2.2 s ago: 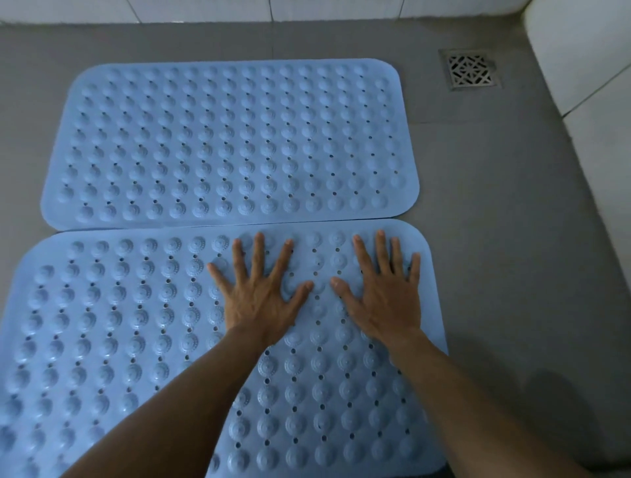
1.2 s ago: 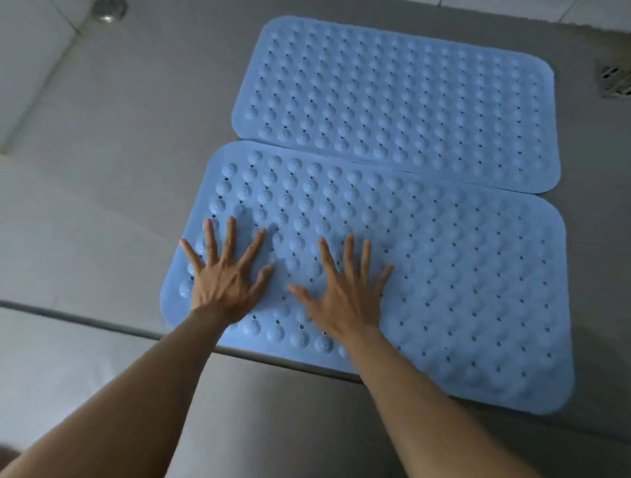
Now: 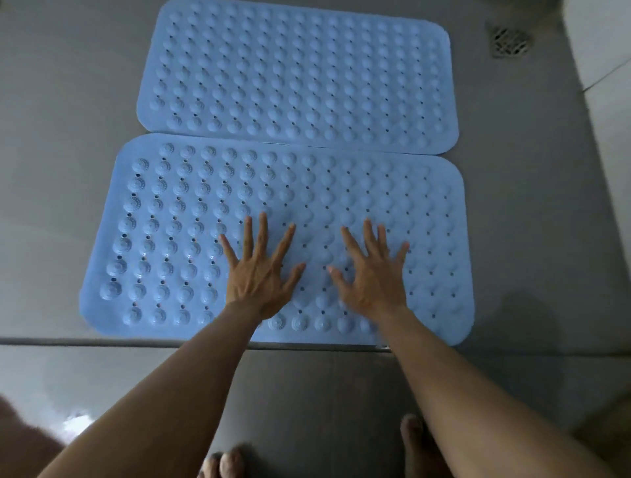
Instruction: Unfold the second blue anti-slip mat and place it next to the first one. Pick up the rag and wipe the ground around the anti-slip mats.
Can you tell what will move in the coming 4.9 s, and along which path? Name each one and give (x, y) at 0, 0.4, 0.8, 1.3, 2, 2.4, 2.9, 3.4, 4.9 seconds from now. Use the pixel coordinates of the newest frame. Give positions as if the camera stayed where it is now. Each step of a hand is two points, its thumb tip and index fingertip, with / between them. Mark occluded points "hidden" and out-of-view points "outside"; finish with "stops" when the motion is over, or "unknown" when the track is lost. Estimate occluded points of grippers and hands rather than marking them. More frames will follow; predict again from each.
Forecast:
left hand: (303, 261)/(289, 223) (360, 279)/(345, 237) (357, 273)/(345, 235) (371, 247)/(354, 204) outside unknown
right hand: (330, 265)/(346, 226) (377, 286)/(406, 243) (378, 277)/(413, 239) (393, 263)/(416, 227) outside unknown

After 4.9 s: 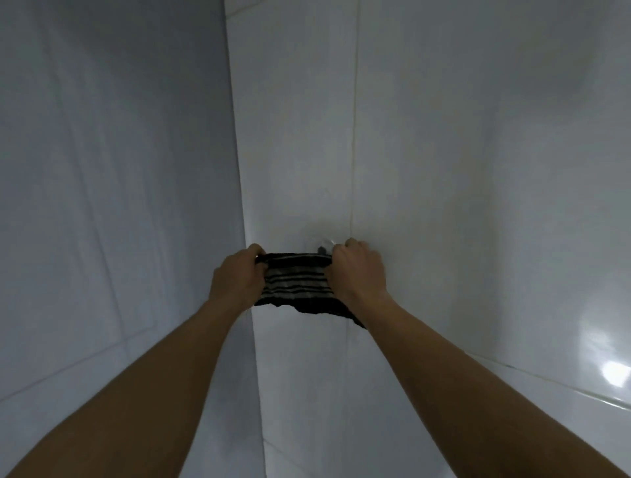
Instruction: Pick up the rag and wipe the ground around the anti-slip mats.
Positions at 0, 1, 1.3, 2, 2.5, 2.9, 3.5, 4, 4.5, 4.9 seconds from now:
dark plaid rag: (299, 283) outside outside outside outside outside outside outside outside outside
left hand: (259, 258)/(264, 261) outside outside outside outside outside outside outside outside outside
right hand: (338, 263)/(338, 263) outside outside outside outside outside outside outside outside outside

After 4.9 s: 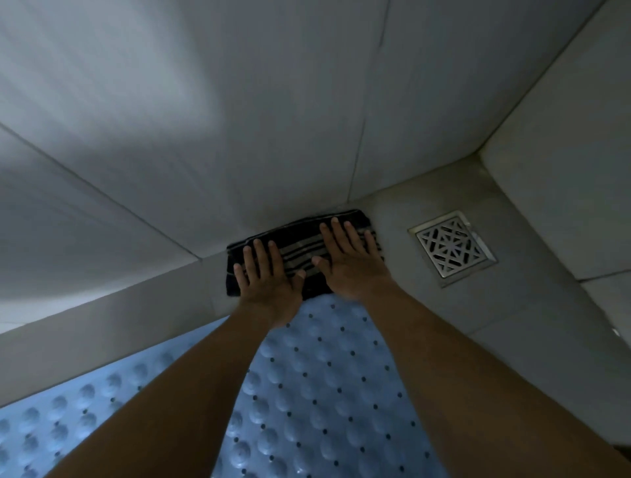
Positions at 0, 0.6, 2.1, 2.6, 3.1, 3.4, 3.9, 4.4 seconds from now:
dark plaid rag: (303, 254) (334, 252) (420, 284) (451, 301) (478, 306) (478, 308) (475, 310) (504, 352)
left hand: (300, 269)/(270, 242) (328, 260)/(303, 231) (418, 284)/(416, 240) (441, 293)/(431, 252) (475, 307)/(441, 273) (472, 307)/(441, 275) (475, 314)/(455, 279) (507, 362)/(481, 326)
right hand: (316, 255)/(324, 223) (349, 252)/(359, 220) (433, 304)/(468, 284) (470, 318)/(500, 292) (504, 306)/(504, 268) (500, 308)/(504, 269) (496, 312)/(489, 275) (526, 358)/(515, 318)

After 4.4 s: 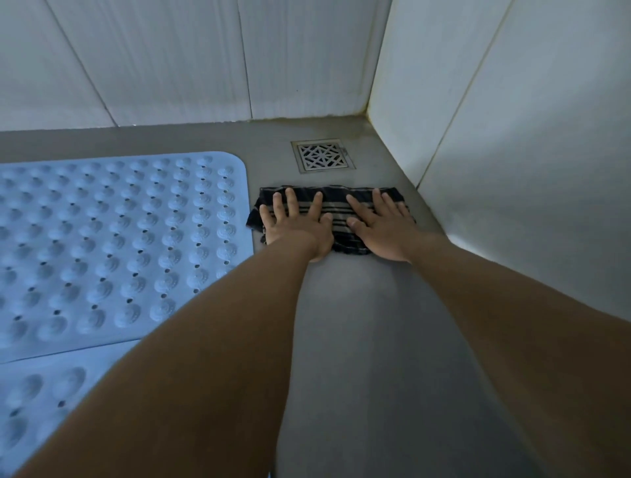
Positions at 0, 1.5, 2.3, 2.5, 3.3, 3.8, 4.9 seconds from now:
dark plaid rag: (333, 217) (409, 420) outside outside outside outside hidden
left hand: (326, 213)/(315, 189) (409, 437)/(373, 377) outside outside outside outside unknown
right hand: (349, 220)/(350, 195) (439, 424)/(426, 364) outside outside outside outside unknown

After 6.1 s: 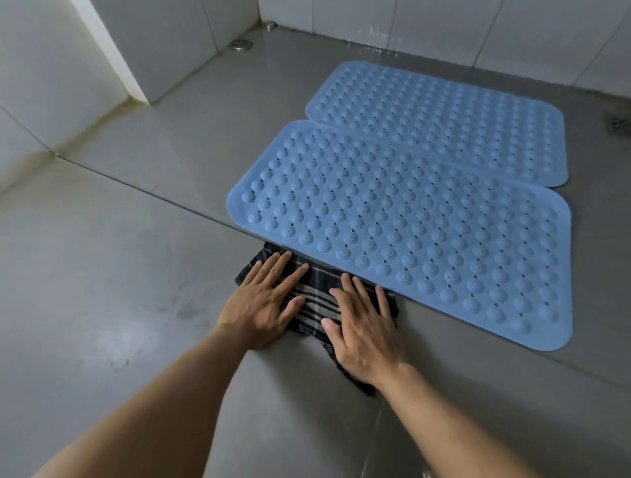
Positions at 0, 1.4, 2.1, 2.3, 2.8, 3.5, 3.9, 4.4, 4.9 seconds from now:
dark plaid rag: (315, 299) (169, 198) (199, 154) (202, 153) (235, 120) (263, 92) (287, 74) (304, 59) (310, 47)
left hand: (302, 293)/(306, 260) (154, 183)/(164, 165) (190, 147)/(192, 129) (191, 146)/(194, 129) (225, 113)/(227, 99) (255, 84)/(256, 72) (280, 64)/(282, 53) (294, 45)/(298, 38) (295, 28)/(293, 29)
right hand: (328, 318)/(333, 290) (176, 203)/(186, 184) (207, 170)/(221, 143) (201, 158)/(224, 143) (240, 125)/(257, 110) (269, 93)/(283, 82) (299, 73)/(307, 64) (322, 62)/(323, 47) (326, 41)/(334, 39)

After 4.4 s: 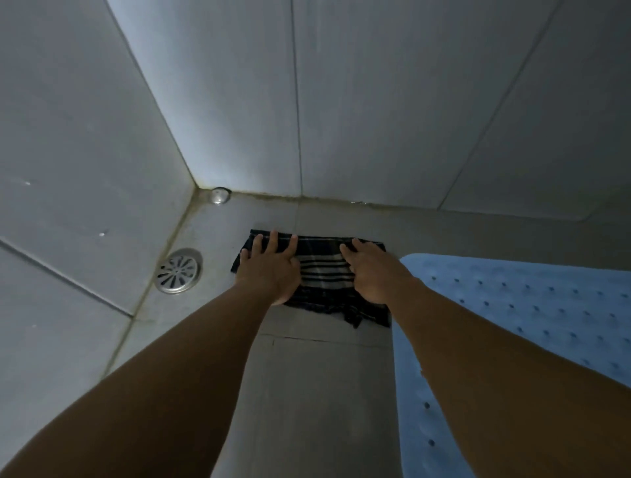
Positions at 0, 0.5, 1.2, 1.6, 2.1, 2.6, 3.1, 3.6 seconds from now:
dark plaid rag: (317, 273) (326, 254) hidden hidden hidden hidden hidden hidden
left hand: (294, 257)/(293, 231) (290, 226)/(282, 222) unknown
right hand: (356, 275)/(343, 239) (358, 243)/(362, 226) unknown

